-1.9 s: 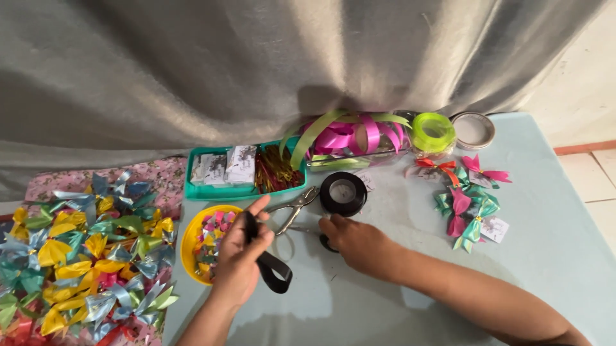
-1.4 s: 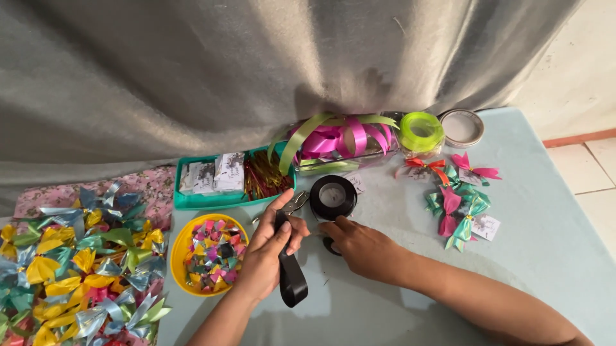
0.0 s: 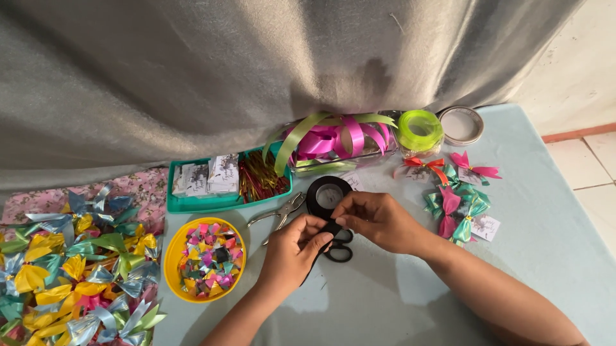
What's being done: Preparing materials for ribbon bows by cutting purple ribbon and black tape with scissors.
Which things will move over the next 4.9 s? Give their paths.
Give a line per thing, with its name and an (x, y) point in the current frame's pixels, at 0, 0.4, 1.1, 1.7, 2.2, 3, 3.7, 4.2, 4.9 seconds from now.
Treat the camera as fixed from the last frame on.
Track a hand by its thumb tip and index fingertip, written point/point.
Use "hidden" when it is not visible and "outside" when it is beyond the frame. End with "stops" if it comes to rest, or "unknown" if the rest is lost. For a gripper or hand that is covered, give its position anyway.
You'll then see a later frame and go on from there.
black ribbon strip: (323, 240) (315, 256) (316, 246) (309, 248) (313, 251) (318, 229) (324, 230) (322, 227) (319, 232)
left hand: (330, 234)/(325, 231) (319, 221)/(330, 230) (329, 229)/(328, 234) (327, 228)/(315, 223) (325, 226)/(326, 231) (326, 230)/(320, 228) (324, 231)/(327, 233) (324, 230)/(326, 231) (322, 232)/(320, 232)
right hand: (338, 220)/(335, 221) (338, 220)/(335, 223) (339, 217)/(333, 216) (333, 224)/(329, 211) (331, 222)/(325, 212) (336, 219)/(331, 218) (335, 224)/(329, 225) (335, 222)/(330, 221) (330, 229)/(329, 228)

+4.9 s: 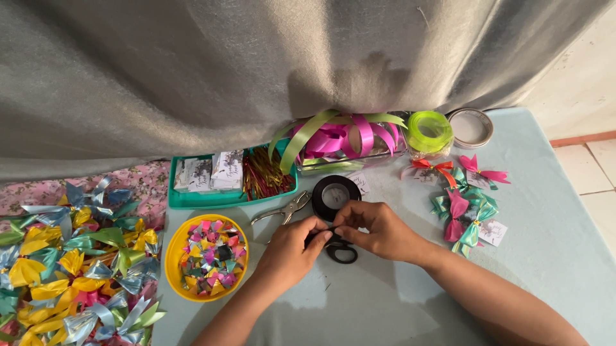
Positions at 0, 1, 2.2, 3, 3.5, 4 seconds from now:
black ribbon strip: (325, 234) (318, 193) (293, 188) (290, 193) (318, 224) (318, 242)
black-handled scissors: (338, 248) (338, 248) (331, 245) (351, 212) (351, 232) (349, 237)
left hand: (328, 233)/(326, 233) (331, 225)/(329, 210) (309, 210)/(312, 201) (307, 209)/(306, 200) (326, 224)/(325, 197) (327, 241)/(327, 244)
right hand: (337, 230)/(337, 230) (344, 215)/(348, 218) (360, 246)/(331, 236) (342, 233)/(345, 205) (339, 241)/(347, 218) (338, 245)/(341, 222)

